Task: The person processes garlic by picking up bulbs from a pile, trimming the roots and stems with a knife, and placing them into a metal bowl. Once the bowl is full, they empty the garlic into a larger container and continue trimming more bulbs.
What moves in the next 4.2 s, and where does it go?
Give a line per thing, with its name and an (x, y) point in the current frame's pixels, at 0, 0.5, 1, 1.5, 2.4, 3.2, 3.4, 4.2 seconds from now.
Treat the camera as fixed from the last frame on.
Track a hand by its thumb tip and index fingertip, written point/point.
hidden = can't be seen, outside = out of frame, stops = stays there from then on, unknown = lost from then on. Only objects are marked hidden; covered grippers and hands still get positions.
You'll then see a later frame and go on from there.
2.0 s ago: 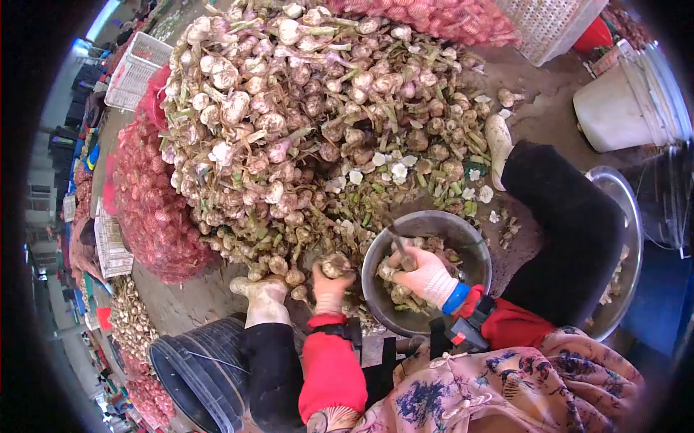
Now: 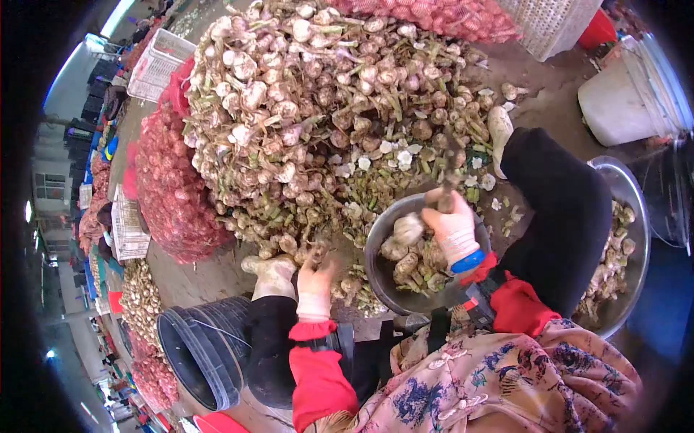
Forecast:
knife: (448, 184) (418, 190) (352, 314) (363, 327) hidden (417, 190) (407, 197) (381, 229)
garlic bulb: (319, 258) (342, 270) (340, 295) (353, 314) (315, 310) (289, 275) (284, 269) hidden
left hand: (334, 261)/(328, 249) (353, 275)/(335, 264) (339, 306)/(327, 275) (363, 322)/(337, 298) (329, 307)/(320, 292) (371, 300)/(363, 297) (299, 287)/(282, 278) (322, 285)/(318, 283)
right hand: (422, 214)/(425, 200) (401, 229)/(402, 215) (390, 299)/(380, 290) (396, 306)/(386, 298) (393, 278)/(389, 273) (402, 235)/(404, 222) (395, 242)/(394, 228) (378, 264)/(372, 251)

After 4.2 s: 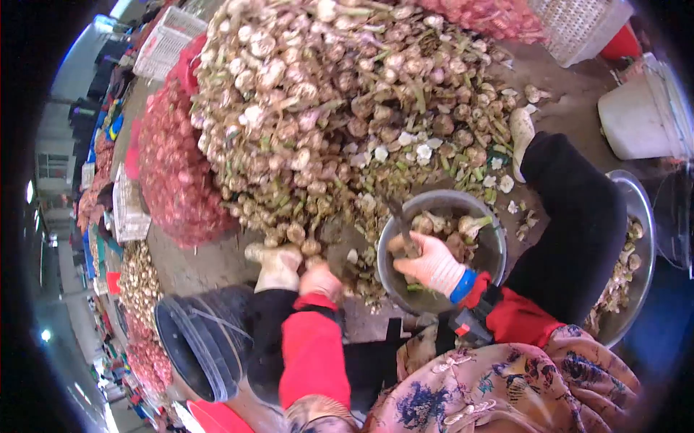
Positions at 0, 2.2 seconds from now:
knife: (402, 227) (460, 180)
left hand: (331, 280)/(326, 277) (337, 258)/(337, 256)
right hand: (397, 264)/(391, 250) (437, 222)/(440, 211)

